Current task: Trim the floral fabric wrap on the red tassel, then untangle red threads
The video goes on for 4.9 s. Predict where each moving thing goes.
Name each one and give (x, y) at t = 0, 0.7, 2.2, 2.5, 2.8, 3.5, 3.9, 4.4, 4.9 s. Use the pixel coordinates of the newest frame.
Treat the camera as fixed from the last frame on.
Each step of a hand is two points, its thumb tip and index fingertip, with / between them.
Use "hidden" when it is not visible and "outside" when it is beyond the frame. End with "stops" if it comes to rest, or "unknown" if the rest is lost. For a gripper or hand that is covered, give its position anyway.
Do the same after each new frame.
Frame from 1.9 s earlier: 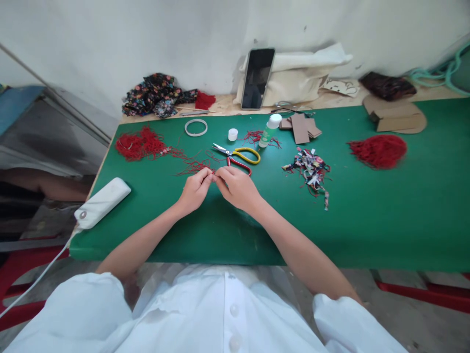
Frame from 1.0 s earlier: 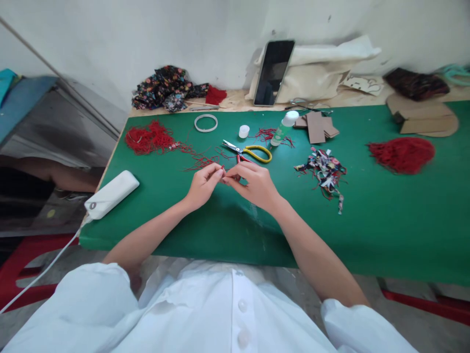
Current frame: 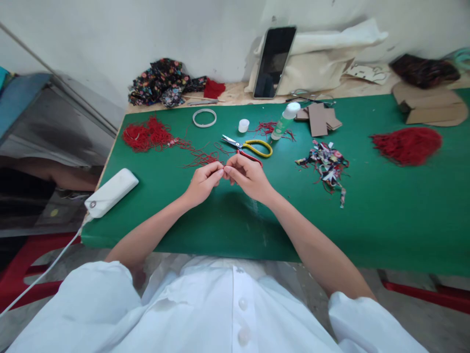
small red thread tassel: (223, 173) (204, 170) (208, 173) (215, 176) (216, 176) (211, 171) (206, 170) (199, 160) (198, 164)
left hand: (226, 169)/(223, 178) (196, 142)/(195, 153) (214, 156)/(211, 163) (226, 165)/(220, 172) (226, 167)/(220, 174) (216, 156)/(211, 167) (213, 153)/(210, 164) (193, 135)/(192, 150) (196, 139)/(194, 155)
right hand: (223, 167)/(228, 172) (214, 193)/(212, 191) (228, 164)/(230, 166) (222, 173)/(226, 176) (224, 170)/(228, 173) (220, 184)/(213, 172) (218, 179)/(218, 184) (219, 187)/(216, 193) (229, 171)/(226, 168)

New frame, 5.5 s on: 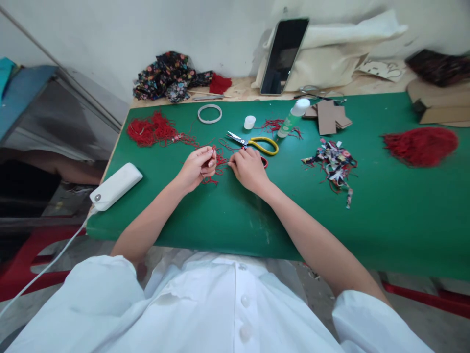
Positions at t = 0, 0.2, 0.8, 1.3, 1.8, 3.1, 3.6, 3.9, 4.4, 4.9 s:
small red thread tassel: (210, 166) (210, 165) (209, 165) (218, 172) (221, 172) stops
left hand: (216, 149)/(213, 157) (216, 147)/(213, 156) (215, 149)/(214, 157) (225, 156)/(221, 164) (232, 161)/(223, 169) (233, 163)/(225, 172) (235, 162)/(225, 172) (233, 165)/(224, 173) stops
right hand: (229, 161)/(230, 163) (235, 154)/(234, 158) (268, 148)/(266, 151) (228, 171)/(230, 174) (228, 169)/(230, 169) (231, 168)/(234, 174) (227, 177)/(229, 182) (230, 172)/(232, 176) (231, 169)/(233, 174) (232, 168)/(234, 173)

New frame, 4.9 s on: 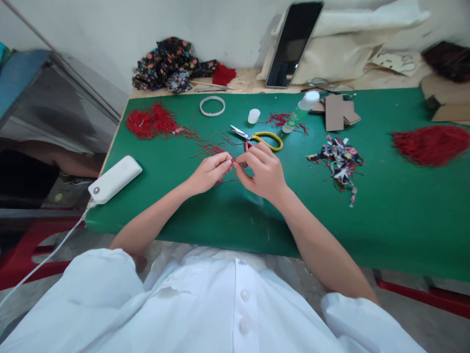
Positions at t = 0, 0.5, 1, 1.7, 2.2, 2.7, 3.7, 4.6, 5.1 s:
small red thread tassel: (225, 169) (228, 168) (229, 170) (233, 165) (235, 165) (231, 170) (228, 175) (227, 176) (218, 171)
left hand: (235, 161)/(228, 170) (237, 165)/(225, 172) (241, 165)/(228, 172) (235, 165)/(231, 172) (232, 167)/(231, 173) (227, 171)/(214, 190) (235, 160)/(228, 174) (235, 175)/(232, 183) (219, 153)/(219, 161)
right hand: (235, 163)/(237, 168) (227, 170)/(236, 162) (231, 165)/(237, 170) (234, 159)/(243, 172) (232, 157)/(241, 173) (238, 157)/(250, 174) (232, 167)/(248, 181) (233, 169)/(244, 180) (240, 156)/(239, 163)

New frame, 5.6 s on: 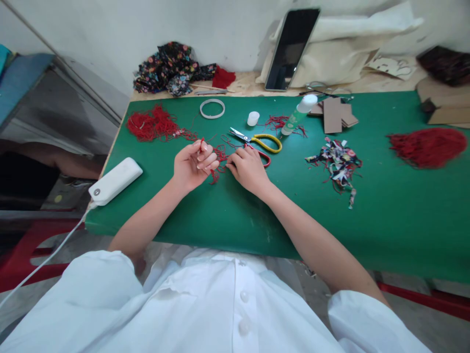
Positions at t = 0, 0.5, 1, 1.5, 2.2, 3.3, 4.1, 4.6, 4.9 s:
small red thread tassel: (209, 162) (211, 163) (217, 164) (223, 169) (223, 171) (224, 172) (229, 172) (234, 172) (233, 171)
left hand: (203, 136)/(202, 151) (209, 138)/(208, 154) (224, 150)/(224, 158) (233, 160)/(228, 169) (231, 163)/(230, 171) (237, 166)/(229, 174) (239, 168)/(230, 178) (235, 172)/(231, 178) (236, 172)/(232, 178)
right hand: (227, 163)/(228, 164) (247, 154)/(246, 155) (240, 168)/(236, 170) (231, 173)/(227, 169) (234, 163)/(233, 165) (231, 171)/(231, 161) (234, 168)/(237, 177) (236, 166)/(246, 177) (236, 167)/(247, 176)

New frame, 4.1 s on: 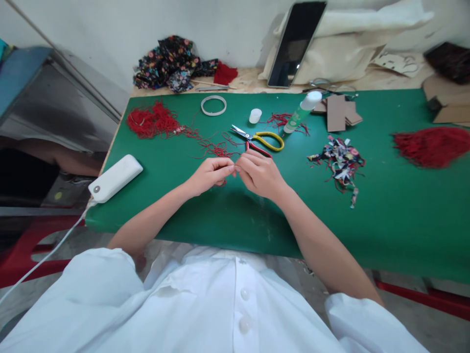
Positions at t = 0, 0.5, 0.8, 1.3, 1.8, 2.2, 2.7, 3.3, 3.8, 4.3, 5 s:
small red thread tassel: (230, 171) (235, 170) (235, 169) (233, 172) (212, 179) (213, 182) (214, 172) stops
left hand: (241, 167)/(232, 176) (237, 170)/(232, 177) (237, 170)/(233, 176) (235, 171)/(233, 179) (214, 162)/(201, 175) (232, 165)/(227, 170) (222, 151)/(221, 158) (223, 151)/(222, 158) (232, 159)/(226, 166) (233, 162)/(227, 169) (230, 156)/(230, 164)
right hand: (236, 166)/(238, 175) (237, 165)/(247, 175) (238, 165)/(248, 174) (235, 166)/(242, 177) (231, 166)/(231, 168) (230, 170)/(231, 171) (229, 167)/(232, 164) (226, 167)/(225, 171) (244, 159)/(244, 164) (247, 151)/(257, 147) (242, 166)/(255, 165)

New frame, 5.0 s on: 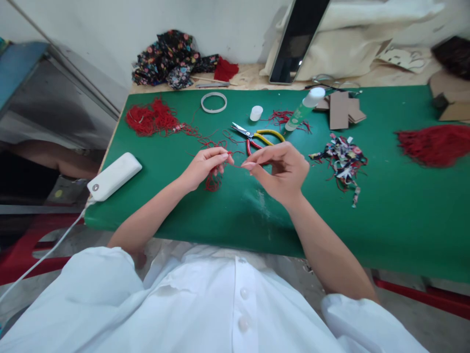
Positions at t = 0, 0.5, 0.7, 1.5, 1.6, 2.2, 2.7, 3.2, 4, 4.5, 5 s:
left hand: (231, 154)/(230, 162) (236, 160)/(232, 170) (238, 161)/(228, 170) (239, 162)/(226, 171) (239, 163)/(226, 171) (238, 163)/(230, 173) (239, 165)/(229, 174) (239, 166)/(229, 176) (231, 150)/(223, 162) (227, 143)/(218, 157) (239, 159)/(225, 169)
right hand: (242, 165)/(256, 163) (226, 172)/(237, 167) (229, 170)/(238, 167) (229, 174)/(239, 171) (230, 173)/(238, 169) (235, 166)/(235, 173) (235, 166)/(236, 174) (234, 167)/(236, 174) (242, 151)/(243, 153) (236, 162)/(236, 160) (229, 168)/(231, 169)

